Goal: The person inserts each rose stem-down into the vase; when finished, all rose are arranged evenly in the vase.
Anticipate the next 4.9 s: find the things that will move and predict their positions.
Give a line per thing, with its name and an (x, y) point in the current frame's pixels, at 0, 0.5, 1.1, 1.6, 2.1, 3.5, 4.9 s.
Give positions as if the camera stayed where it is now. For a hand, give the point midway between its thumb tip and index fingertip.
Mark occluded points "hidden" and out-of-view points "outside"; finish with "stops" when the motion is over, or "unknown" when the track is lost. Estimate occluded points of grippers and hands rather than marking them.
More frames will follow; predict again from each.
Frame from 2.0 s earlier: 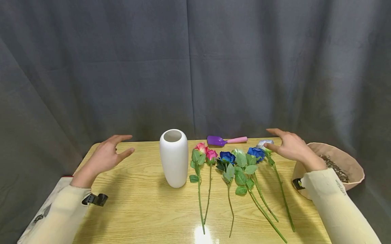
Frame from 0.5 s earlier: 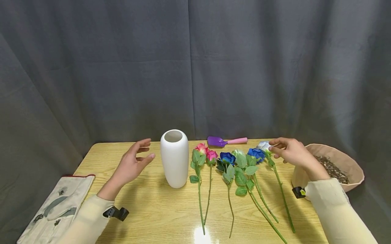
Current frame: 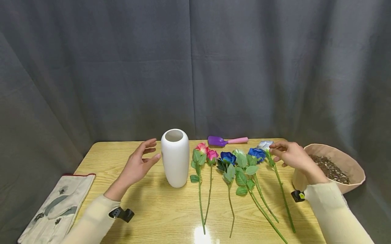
right hand: (265, 147) (267, 151) (267, 155) (268, 160) (270, 164) (270, 169) (269, 170)

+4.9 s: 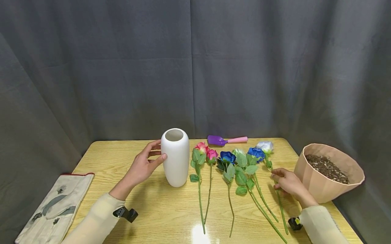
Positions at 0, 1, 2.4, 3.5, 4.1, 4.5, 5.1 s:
white rose: (270, 166) (269, 168) (268, 168) (268, 157) (266, 152) (263, 148) (257, 142)
right hand: (268, 170) (268, 176) (266, 183) (266, 173) (261, 166) (257, 161) (250, 155)

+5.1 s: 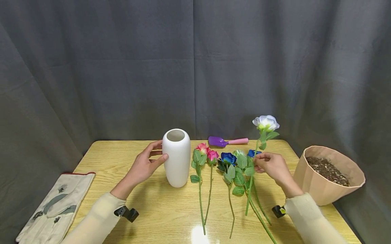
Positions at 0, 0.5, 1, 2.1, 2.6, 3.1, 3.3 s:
white rose: (258, 143) (255, 139) (255, 136) (252, 124) (253, 120) (256, 113) (255, 110)
right hand: (251, 157) (248, 153) (245, 150) (239, 139) (238, 132) (238, 124) (236, 122)

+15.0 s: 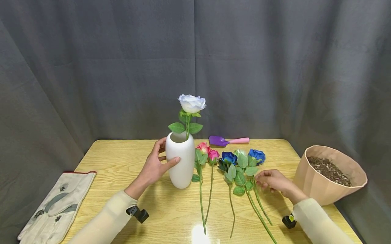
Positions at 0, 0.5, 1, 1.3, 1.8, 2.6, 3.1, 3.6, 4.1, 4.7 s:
blue rose: (253, 177) (253, 177) (253, 177) (254, 177) (256, 174) (259, 156) (255, 146) (251, 140) (251, 131) (247, 122)
right hand: (253, 175) (253, 180) (251, 182) (252, 180) (254, 177) (255, 160) (249, 152) (245, 145) (242, 137) (237, 128)

